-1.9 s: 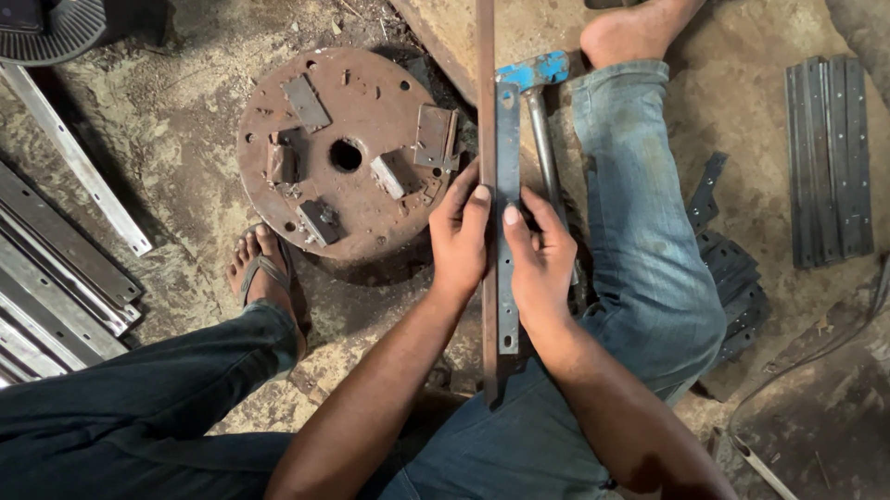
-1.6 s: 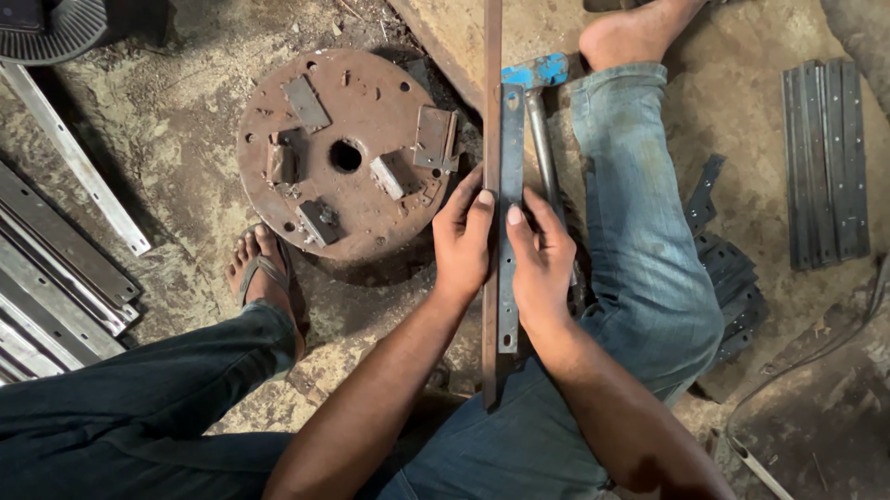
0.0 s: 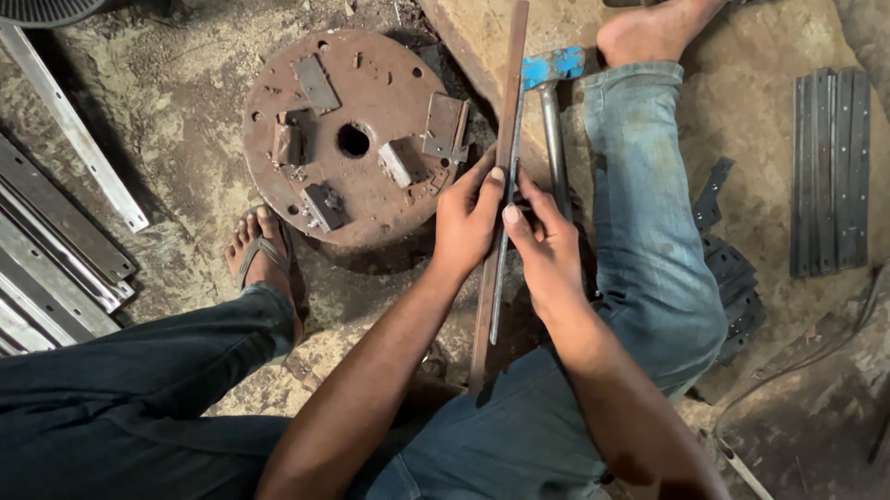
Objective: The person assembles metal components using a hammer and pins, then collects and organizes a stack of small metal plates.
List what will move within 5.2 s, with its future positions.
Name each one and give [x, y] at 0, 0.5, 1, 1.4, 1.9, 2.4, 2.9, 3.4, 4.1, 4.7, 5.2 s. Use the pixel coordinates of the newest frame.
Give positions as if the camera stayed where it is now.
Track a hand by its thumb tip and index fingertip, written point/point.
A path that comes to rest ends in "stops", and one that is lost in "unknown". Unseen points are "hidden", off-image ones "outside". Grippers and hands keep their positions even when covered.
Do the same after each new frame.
long rusty metal bar: [498, 194] [503, 203] [479, 255] [464, 275] stops
perforated gray steel strip: [508, 212] [512, 212] [537, 211] [530, 199] [515, 156] [484, 128] [513, 116] [514, 108] [506, 109] [536, 116] [526, 108]
blue-headed hammer: [555, 147] [555, 147] [555, 147] [555, 147] [555, 147] [548, 145] [552, 150] [538, 142] [562, 127] [562, 150] [570, 144]
left hand: [498, 173]/[495, 145] [504, 176]/[501, 148] [484, 246]/[473, 219] [476, 251]/[463, 248] [494, 189]/[518, 208] [481, 168]/[490, 170] [499, 158]/[497, 174] [497, 151]/[497, 176] [485, 161]/[485, 177] [521, 134]/[547, 146] [507, 151]/[523, 160]
right hand: [507, 213]/[517, 175] [514, 213]/[520, 183] [534, 207]/[545, 183] [526, 210]/[534, 184] [546, 192]/[562, 166] [539, 189]/[570, 173] [543, 190]/[537, 207] [532, 185]/[536, 203] [552, 153]/[545, 183] [543, 182]/[533, 180] [551, 173]/[533, 186]

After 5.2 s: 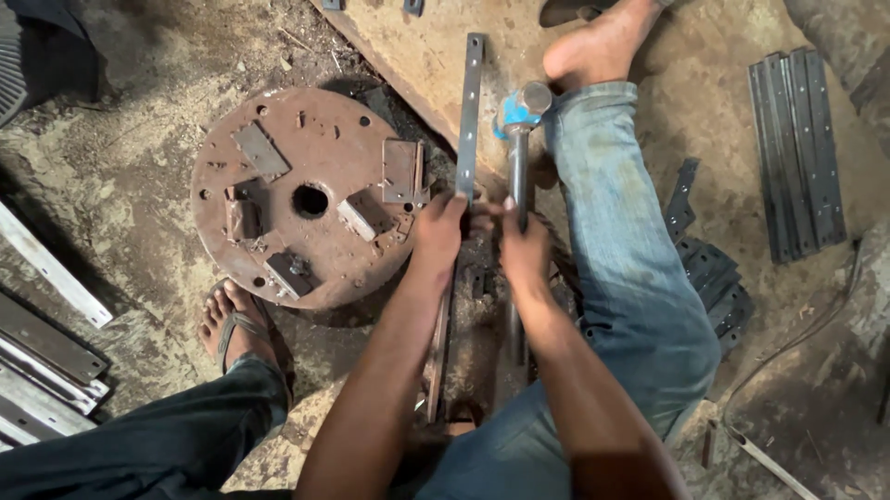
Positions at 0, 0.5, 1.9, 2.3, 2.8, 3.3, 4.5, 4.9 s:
perforated gray steel strip: [467, 142] [471, 172] [473, 174] [472, 175] [479, 132] [481, 124] [469, 97] [459, 133]
blue-headed hammer: [519, 178] [521, 142] [533, 140] [517, 154] [529, 172] [523, 168] [506, 176] [498, 158]
left hand: [457, 190]/[476, 195] [468, 243]/[475, 252] [464, 241]/[469, 253] [461, 240]/[467, 250] [467, 181]/[489, 192] [469, 169]/[490, 176] [465, 169]/[458, 184] [455, 200]/[448, 206]
right hand: [508, 204]/[494, 217] [508, 176]/[510, 192] [521, 181]/[518, 196] [516, 172]/[519, 190] [526, 188]/[508, 213] [516, 196]/[501, 211] [505, 211]/[508, 223] [497, 189]/[503, 207]

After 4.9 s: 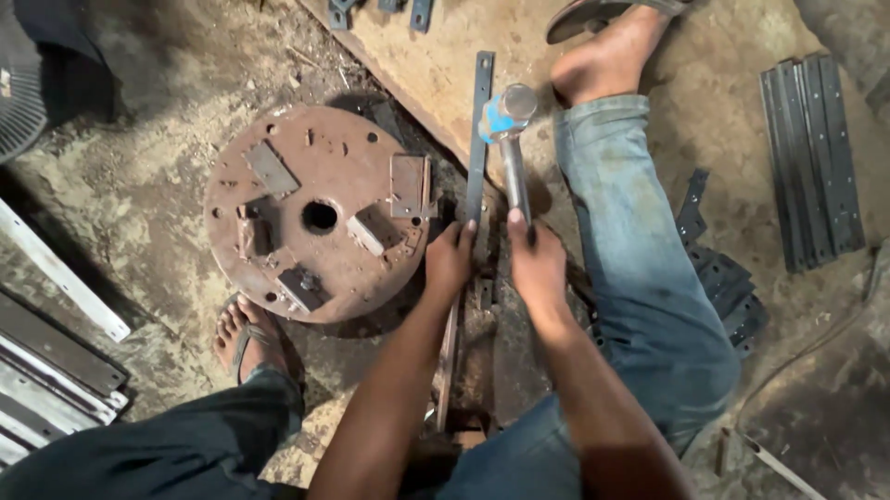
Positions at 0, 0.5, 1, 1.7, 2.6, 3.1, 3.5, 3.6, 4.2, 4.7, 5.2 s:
perforated gray steel strip: [477, 156] [472, 190] [500, 202] [492, 187] [469, 166] [473, 173] [485, 175] [487, 175] [485, 189] [476, 209] [473, 224]
blue-headed hammer: [516, 187] [546, 183] [544, 171] [544, 171] [537, 198] [532, 182] [552, 167] [546, 161] [534, 161] [540, 168] [544, 170]
left hand: [473, 221]/[466, 226] [460, 251]/[457, 264] [505, 217]/[511, 244] [463, 231]/[477, 248] [456, 184]/[472, 220] [471, 216]/[486, 221] [478, 217]/[478, 232] [479, 217]/[478, 230] [475, 231]/[474, 239] [467, 241]/[467, 246] [464, 252]/[474, 257]
right hand: [514, 214]/[521, 230] [532, 204]/[556, 208] [517, 207]/[544, 174] [513, 199]/[523, 187] [526, 220]/[550, 215] [519, 210]/[527, 223] [534, 195]/[546, 200] [525, 189]/[543, 191] [520, 178]/[540, 185] [526, 186]/[542, 191] [533, 191]/[558, 183]

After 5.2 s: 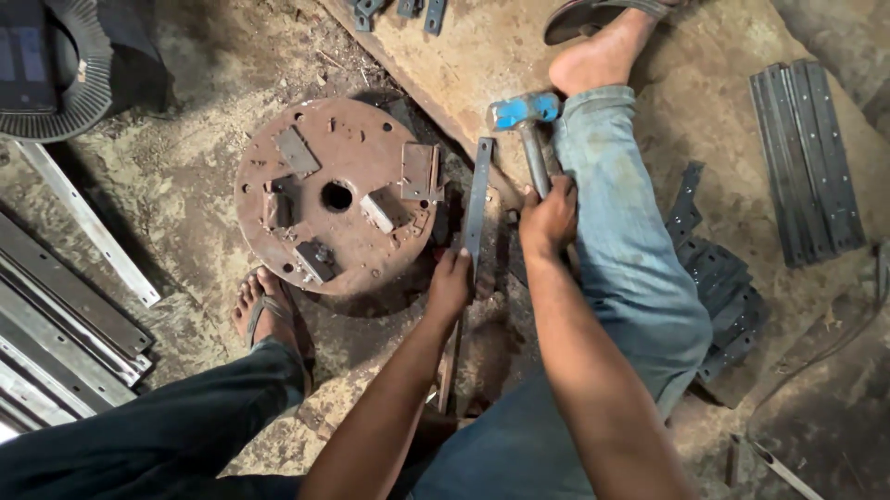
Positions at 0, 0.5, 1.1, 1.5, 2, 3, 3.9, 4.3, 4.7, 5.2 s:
perforated gray steel strip: [474, 222] [493, 202] [469, 199] [481, 197] [486, 195] [474, 174] [486, 134] [484, 153] [479, 180] [469, 180]
blue-headed hammer: [538, 169] [529, 178] [529, 178] [529, 178] [529, 178] [534, 170] [517, 163] [521, 151] [521, 160] [534, 167]
left hand: [466, 249]/[476, 254] [484, 222]/[498, 217] [470, 209]/[491, 214] [472, 195]/[499, 193] [480, 194]/[507, 190] [476, 232]/[476, 225] [482, 188]/[492, 206] [478, 212]/[487, 228] [471, 229]/[479, 246] [456, 227]/[471, 240]
right hand: [529, 191]/[552, 182] [502, 226]/[509, 211] [474, 249]/[483, 227] [481, 232]/[502, 220] [489, 224]/[506, 214] [522, 202]/[542, 196] [514, 204]/[521, 215] [517, 193]/[525, 203] [513, 191]/[523, 208] [524, 189]/[543, 204]

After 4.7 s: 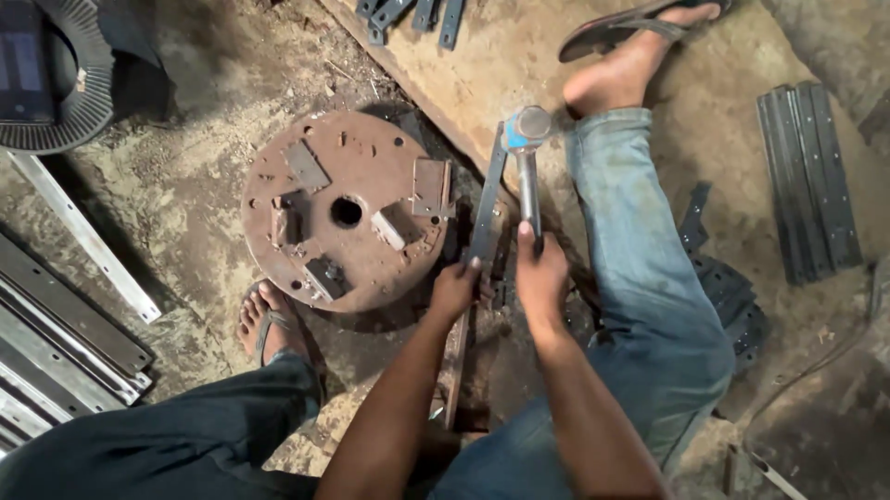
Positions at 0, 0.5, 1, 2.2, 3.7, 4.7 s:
long rusty metal bar: [460, 333] [460, 333] [460, 333] [469, 333] [454, 344] [501, 244]
perforated gray steel strip: [485, 211] [476, 212] [488, 192] [495, 205] hidden hidden
blue-headed hammer: [530, 197] [545, 203] [539, 206] [551, 210] stops
perforated gray steel strip: [693, 222] [693, 222] [693, 222] [693, 222] [674, 266] [557, 257]
left hand: [477, 260]/[484, 276] [463, 258]/[477, 270] [479, 214]/[502, 228] [471, 259]/[490, 286] [470, 354]/[447, 345] [501, 248]/[490, 210]
right hand: [522, 227]/[530, 242] [532, 224]/[549, 238] [526, 233]/[544, 235] [501, 233]/[502, 231] [656, 275]/[684, 281] [572, 248]/[574, 224]

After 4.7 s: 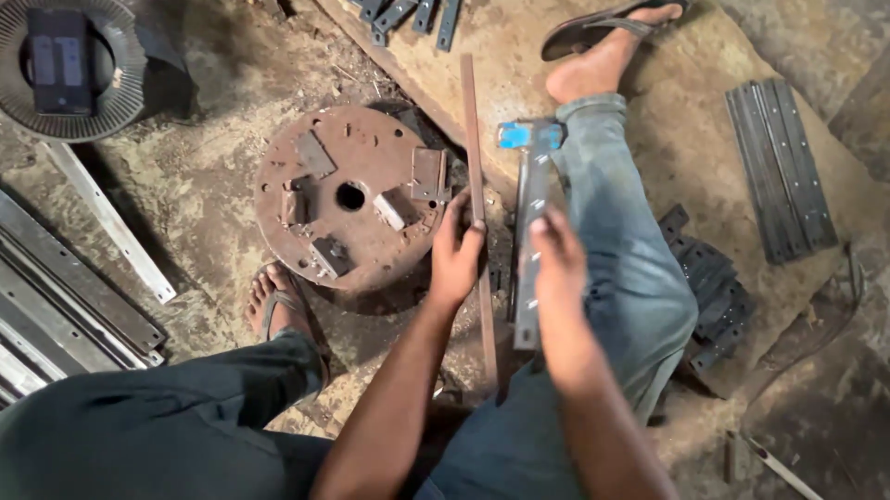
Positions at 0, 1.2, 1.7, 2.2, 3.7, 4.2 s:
perforated gray steel strip: [531, 236] [508, 233] stops
left hand: [477, 224]/[468, 190] [488, 229]/[485, 204] [489, 228]/[487, 203] [488, 229]/[484, 204] stops
right hand: [541, 222]/[544, 203] [509, 228]/[510, 208] stops

